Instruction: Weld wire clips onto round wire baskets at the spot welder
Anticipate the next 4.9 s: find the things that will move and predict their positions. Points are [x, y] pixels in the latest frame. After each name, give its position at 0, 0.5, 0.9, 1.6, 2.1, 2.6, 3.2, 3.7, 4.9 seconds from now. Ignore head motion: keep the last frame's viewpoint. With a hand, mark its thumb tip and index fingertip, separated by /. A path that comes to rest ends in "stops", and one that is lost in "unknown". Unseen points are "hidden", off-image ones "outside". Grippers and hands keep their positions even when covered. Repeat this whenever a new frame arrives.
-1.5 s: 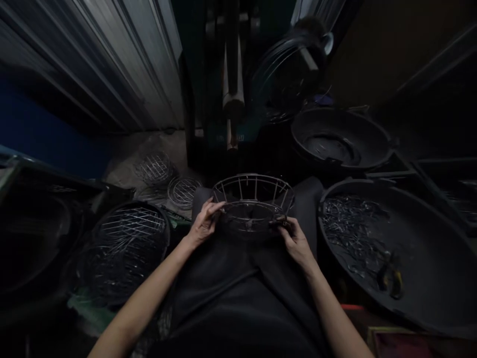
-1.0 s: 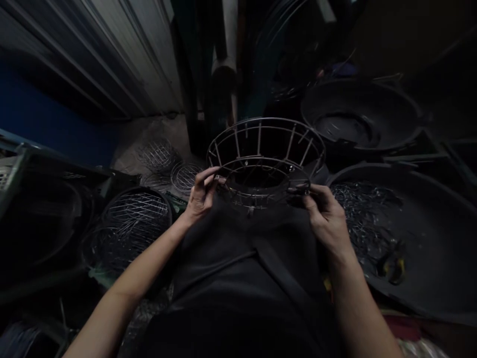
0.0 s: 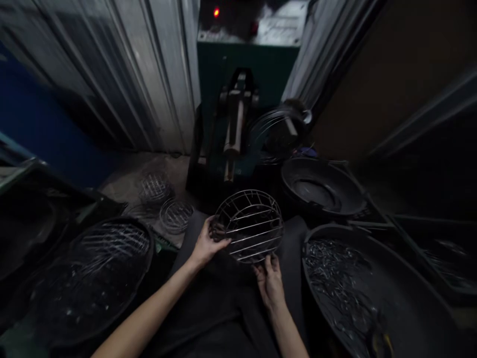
round wire basket: [249, 226] [253, 213] [243, 226] [237, 245] [252, 230] [250, 220] [249, 221] [242, 242] [245, 238]
left hand: [231, 238]/[218, 216] [223, 224]/[238, 202] [232, 226]/[250, 214] [210, 252]/[209, 217] [212, 239]/[202, 192] [235, 247]/[215, 219] [224, 241]/[214, 218] [216, 247]/[216, 224] [228, 243]/[230, 212]
right hand: [267, 253]/[267, 251] [281, 242]/[284, 233] [285, 239]/[290, 225] [255, 256]/[264, 227] [276, 259]/[289, 236] [263, 251]/[259, 251] [258, 253]/[261, 247] [265, 260]/[274, 228] [347, 275]/[345, 264]

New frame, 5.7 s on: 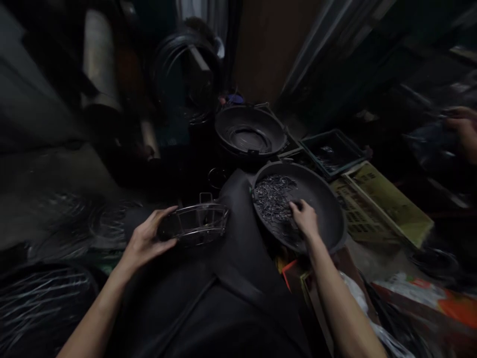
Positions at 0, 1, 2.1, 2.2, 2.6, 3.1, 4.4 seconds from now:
round wire basket: [194, 223] [189, 220] [161, 179] [160, 178] [154, 174] [151, 171] [191, 210]
small wire clip: hidden [191, 213] [162, 179] [162, 178] [155, 174] [155, 171] hidden
left hand: [178, 234]/[177, 207] [178, 232]/[174, 204] [152, 198]/[141, 172] [151, 197]/[140, 171] [146, 194]/[133, 168] [144, 190]/[131, 164] [174, 227]/[158, 198]
right hand: [294, 202]/[293, 203] [186, 214]/[195, 216] [161, 183]/[165, 184] [160, 183]/[164, 184] [154, 179]/[159, 180] [156, 177]/[159, 178] [277, 214]/[286, 216]

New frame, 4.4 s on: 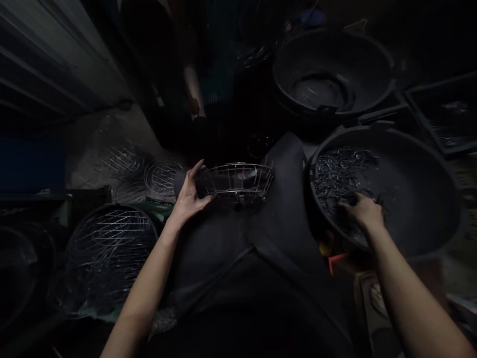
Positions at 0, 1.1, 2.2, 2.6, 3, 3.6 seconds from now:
round wire basket: [236, 181] [219, 165] [197, 151] [198, 145] [197, 137] [196, 135]
small wire clip: hidden [236, 161] [202, 145] [201, 139] [200, 132] [199, 130]
left hand: [216, 196]/[201, 164] [208, 184]/[209, 155] [186, 166]/[185, 141] [188, 160]/[181, 136] [186, 153]/[179, 129] [185, 150]/[178, 125]
right hand: [338, 198]/[353, 203] [233, 164]/[239, 170] [200, 149]/[207, 153] [198, 146]/[204, 149] [197, 140]/[202, 143] [197, 137]/[201, 140]

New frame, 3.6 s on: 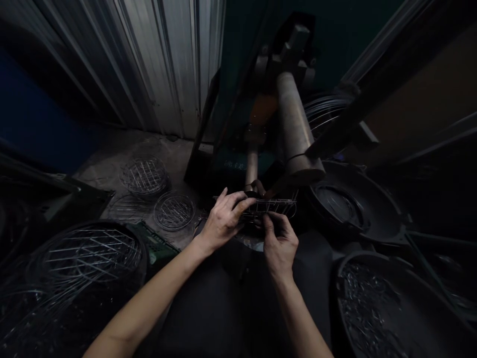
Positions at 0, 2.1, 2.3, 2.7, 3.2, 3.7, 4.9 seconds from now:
round wire basket: [263, 212] hidden [280, 245] [281, 242] [268, 230] [268, 219] [267, 213]
small wire clip: hidden hidden [392, 312] [293, 245] [271, 226] [270, 215] [268, 210]
right hand: [265, 215]/[263, 216] [407, 334]/[398, 325] [385, 313]/[376, 308] [291, 249]/[291, 256] [270, 232]/[268, 235] [270, 223]/[267, 224] [269, 217]/[268, 220]

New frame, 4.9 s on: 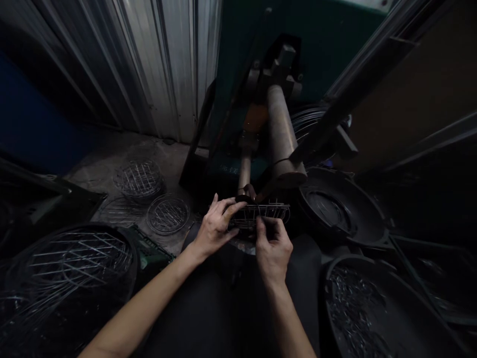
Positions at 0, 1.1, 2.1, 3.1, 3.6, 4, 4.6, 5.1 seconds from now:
round wire basket: [257, 216] [254, 210] [261, 262] [265, 262] [270, 263] [261, 245] [247, 231] [250, 218]
small wire clip: hidden hidden hidden hidden [302, 283] [272, 242] [256, 226] [255, 214]
left hand: [237, 226]/[245, 204] [234, 218]/[243, 199] [247, 260]/[264, 237] [236, 261]/[245, 230] [242, 268]/[254, 235] [241, 253]/[260, 235] [227, 236]/[249, 222] [230, 225]/[247, 207]
right hand: [259, 219]/[258, 223] [255, 216]/[255, 218] [340, 317]/[346, 316] [377, 326]/[376, 329] [302, 289]/[300, 289] [271, 248]/[270, 254] [254, 231]/[254, 236] [253, 221]/[253, 224]

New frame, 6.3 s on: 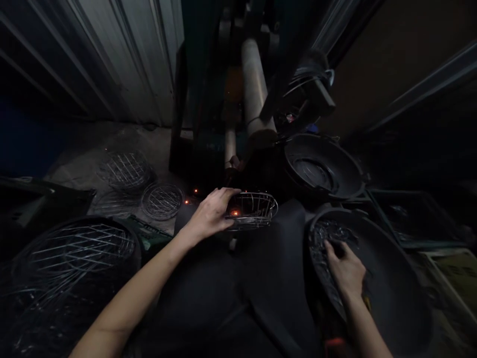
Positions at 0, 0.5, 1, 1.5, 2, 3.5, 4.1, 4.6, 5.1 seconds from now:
round wire basket: [245, 210] [248, 221] [244, 219] [248, 211] [243, 207] [238, 183] [238, 181] [247, 222] [249, 225]
small wire clip: hidden hidden hidden [297, 251] [256, 202] [241, 177] [241, 176] hidden hidden
left hand: [231, 216]/[242, 192] [228, 235]/[217, 202] [222, 230]/[210, 198] [232, 220]/[240, 196] [226, 214]/[242, 196] [222, 193]/[230, 173] [220, 188]/[229, 172] [244, 227]/[251, 203] [221, 232]/[222, 199]
right hand: [321, 243]/[324, 243] [322, 271]/[325, 271] [349, 268]/[348, 265] [297, 250]/[296, 250] [256, 204]/[255, 211] [241, 183]/[239, 184] [241, 181]/[237, 183] [322, 261]/[327, 260] [328, 273]/[329, 274]

